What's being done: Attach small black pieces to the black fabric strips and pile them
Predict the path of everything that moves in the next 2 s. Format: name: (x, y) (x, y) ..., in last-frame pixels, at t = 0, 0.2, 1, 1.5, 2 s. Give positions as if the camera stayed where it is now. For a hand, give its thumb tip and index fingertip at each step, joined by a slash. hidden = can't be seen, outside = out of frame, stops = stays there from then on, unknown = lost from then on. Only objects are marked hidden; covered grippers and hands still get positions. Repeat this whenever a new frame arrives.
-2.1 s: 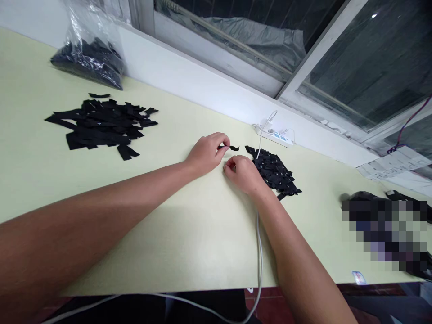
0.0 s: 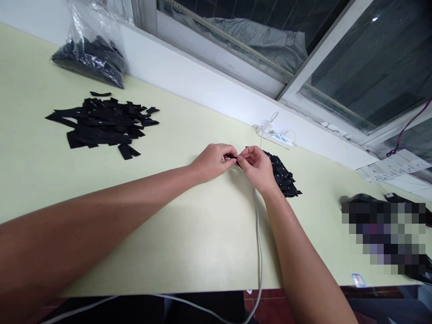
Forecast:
left hand: (234, 160)/(238, 161) (234, 160)/(235, 162) (234, 161)/(233, 161) (234, 155)/(234, 154) (232, 152)/(232, 150)
right hand: (238, 158)/(242, 156) (237, 158)/(242, 156) (233, 161)/(240, 155) (242, 153)/(245, 152) (270, 156)/(276, 153)

